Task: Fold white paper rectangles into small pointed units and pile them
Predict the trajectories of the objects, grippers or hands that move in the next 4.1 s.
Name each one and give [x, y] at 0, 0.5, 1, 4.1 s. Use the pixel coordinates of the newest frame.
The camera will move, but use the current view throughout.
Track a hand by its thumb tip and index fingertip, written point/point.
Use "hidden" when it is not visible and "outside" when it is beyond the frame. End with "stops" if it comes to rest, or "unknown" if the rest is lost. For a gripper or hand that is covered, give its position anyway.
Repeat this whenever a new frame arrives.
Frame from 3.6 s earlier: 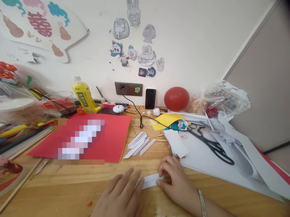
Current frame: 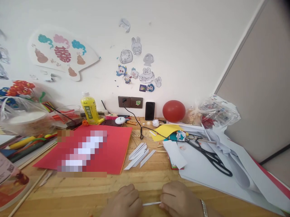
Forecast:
narrow folded white paper unit: [151, 204] [130, 169] [151, 174] hidden
white paper rectangle: [175, 154] [175, 154] [175, 154] [153, 198]
right hand: [160, 203]/[165, 210] [167, 176]/[158, 170] [161, 187]/[154, 188] [162, 193]/[156, 195]

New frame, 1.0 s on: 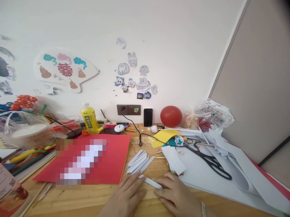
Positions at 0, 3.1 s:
white paper rectangle: [174, 160] [154, 207]
left hand: [133, 195]/[145, 193] outside
right hand: [161, 195]/[154, 196] [162, 201]/[157, 204]

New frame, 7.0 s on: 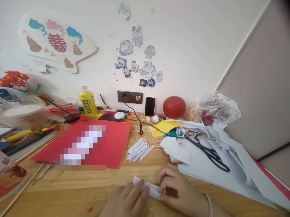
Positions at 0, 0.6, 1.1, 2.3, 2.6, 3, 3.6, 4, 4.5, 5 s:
white paper rectangle: [149, 189] [149, 194] [152, 192] [149, 189] [149, 188] [148, 188] [149, 188] [149, 187] [157, 207] [157, 201]
right hand: [161, 196]/[161, 197] [159, 197]/[156, 209] [156, 201]/[158, 207] [158, 201]/[159, 200] [157, 199]/[159, 200] [157, 199]/[159, 199] [157, 189]/[160, 190] [158, 195]/[160, 186] [160, 180]/[161, 184] [161, 190]/[161, 192]

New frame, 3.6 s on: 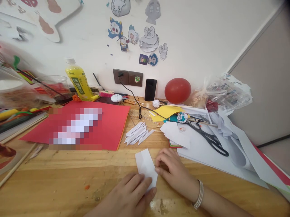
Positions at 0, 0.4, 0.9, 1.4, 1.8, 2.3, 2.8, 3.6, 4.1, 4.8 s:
white paper rectangle: [146, 169] [147, 168] [153, 185] [154, 180] [158, 185] [159, 187] [159, 187] [152, 181] [151, 180] [151, 171]
left hand: [149, 201]/[155, 190] [141, 190]/[149, 177] unknown
right hand: [154, 170]/[157, 170] [155, 175]/[158, 167] [157, 162]/[158, 166] [159, 170]/[158, 172] [156, 165]/[152, 169] [154, 170]/[152, 171] [155, 168]/[155, 172] [163, 183]/[157, 190] [158, 189]/[157, 190] [159, 180]/[160, 178]

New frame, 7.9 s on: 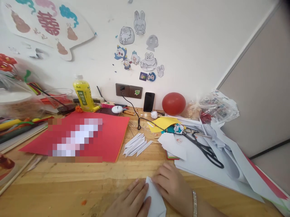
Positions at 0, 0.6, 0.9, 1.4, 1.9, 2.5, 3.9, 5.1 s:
white paper rectangle: [155, 200] [155, 203] [156, 203] [155, 204] [155, 204] [149, 182] [148, 176] [148, 176]
left hand: [146, 207]/[148, 202] [147, 210]/[149, 199] [146, 211]/[149, 200] [143, 209]/[148, 200] [146, 211]/[151, 188] [139, 191]/[139, 196] [134, 178]/[136, 184] [136, 182]/[136, 189]
right hand: [154, 178]/[152, 185] [152, 185]/[152, 192] [155, 190]/[149, 186] [154, 189]/[150, 184] [160, 186]/[160, 190] [156, 191]/[161, 187] [158, 178]/[155, 177] [166, 181]/[154, 187]

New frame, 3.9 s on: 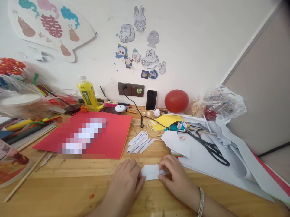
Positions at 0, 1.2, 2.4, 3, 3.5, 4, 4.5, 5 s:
white paper rectangle: [152, 172] [152, 172] [152, 180] [151, 176] [150, 175] stops
left hand: [138, 174]/[140, 180] [140, 178]/[140, 184] [148, 192]/[149, 186] [143, 177]/[142, 183] [144, 179]/[146, 185] [142, 175]/[146, 185] [139, 170]/[141, 178] [137, 172]/[138, 178]
right hand: [161, 174]/[159, 174] [169, 177]/[158, 183] [163, 178]/[157, 178] [158, 179]/[161, 182] [160, 173]/[159, 179] [162, 175]/[160, 179] stops

